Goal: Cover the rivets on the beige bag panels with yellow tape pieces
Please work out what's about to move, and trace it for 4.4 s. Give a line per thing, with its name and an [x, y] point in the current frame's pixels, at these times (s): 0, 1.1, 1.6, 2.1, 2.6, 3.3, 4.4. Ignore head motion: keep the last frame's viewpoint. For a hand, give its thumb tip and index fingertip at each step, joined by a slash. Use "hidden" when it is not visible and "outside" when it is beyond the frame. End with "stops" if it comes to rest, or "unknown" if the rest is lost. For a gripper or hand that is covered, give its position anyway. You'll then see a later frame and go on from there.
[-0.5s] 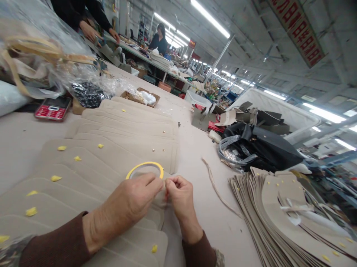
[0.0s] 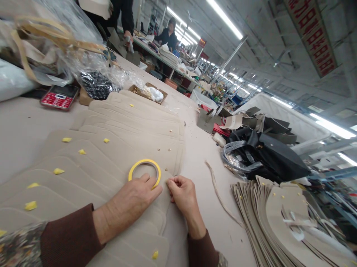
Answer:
yellow tape roll: [144, 175] [135, 151] [129, 153] [125, 160] [125, 171] hidden [122, 169]
left hand: [149, 191]/[152, 196] [140, 164]/[144, 168] [133, 169]/[139, 171] [130, 173]/[136, 177] [134, 185]/[150, 170] unknown
right hand: [170, 181]/[167, 185] [174, 177]/[167, 174] [170, 182]/[166, 187] [174, 178]/[166, 173] [149, 185]/[143, 182] [153, 178]/[151, 181] [155, 186]/[151, 190]

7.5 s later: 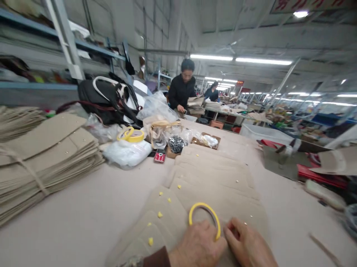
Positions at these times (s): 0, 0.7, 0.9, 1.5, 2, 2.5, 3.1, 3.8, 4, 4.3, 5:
yellow tape roll: [205, 222] [222, 224] [225, 225] [221, 219] [207, 207] [204, 205] [224, 225] [224, 227] [227, 219] [217, 215] [212, 216]
left hand: [218, 251]/[217, 246] [238, 248]/[242, 230] [238, 247]/[246, 237] [234, 239]/[237, 252] [218, 226]/[221, 232] [216, 221]/[219, 224] [237, 242]/[246, 238] [238, 241]/[242, 253] [242, 240]/[245, 255] [228, 235]/[234, 246] [221, 235]/[228, 244]
right hand: [227, 228]/[227, 236] [249, 251]/[240, 244] [253, 252]/[244, 254] [256, 254]/[259, 263] [253, 265]/outside [253, 266]/outside [254, 259]/[246, 255] [259, 257]/[250, 255] [252, 241]/[252, 248] [253, 229]/[253, 236] [251, 229]/[248, 225]

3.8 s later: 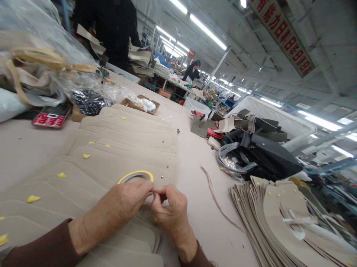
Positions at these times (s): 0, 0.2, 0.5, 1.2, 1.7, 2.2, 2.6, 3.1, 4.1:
yellow tape roll: [136, 184] [138, 177] [134, 176] [131, 178] [130, 173] [128, 166] [133, 174] [133, 176] [135, 177]
left hand: [146, 190]/[149, 197] [147, 189]/[149, 198] [141, 188]/[146, 194] [136, 190]/[143, 195] [137, 182]/[142, 187] [134, 175]/[138, 180] [144, 184]/[155, 170] [143, 186]/[147, 191] [141, 191]/[145, 195]
right hand: [160, 195]/[153, 196] [157, 186]/[157, 191] [163, 177]/[164, 181] [164, 177]/[163, 174] [162, 177]/[158, 181] unknown

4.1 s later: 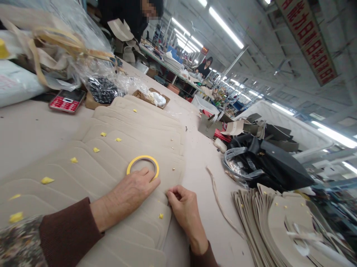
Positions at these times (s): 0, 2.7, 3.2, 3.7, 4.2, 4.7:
yellow tape roll: [143, 171] [131, 191] [140, 180] [147, 170] stops
left hand: [148, 184]/[151, 189] [121, 221]/[135, 194] unknown
right hand: [169, 192]/[167, 198] [149, 217]/[140, 208] unknown

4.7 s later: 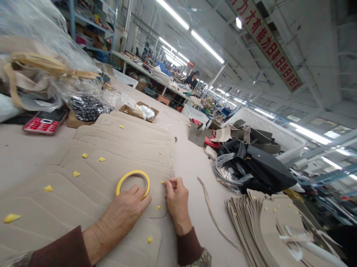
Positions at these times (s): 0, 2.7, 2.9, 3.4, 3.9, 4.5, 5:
yellow tape roll: [133, 187] outside stops
stack of beige bag panels: [84, 215] hidden hidden outside hidden outside outside

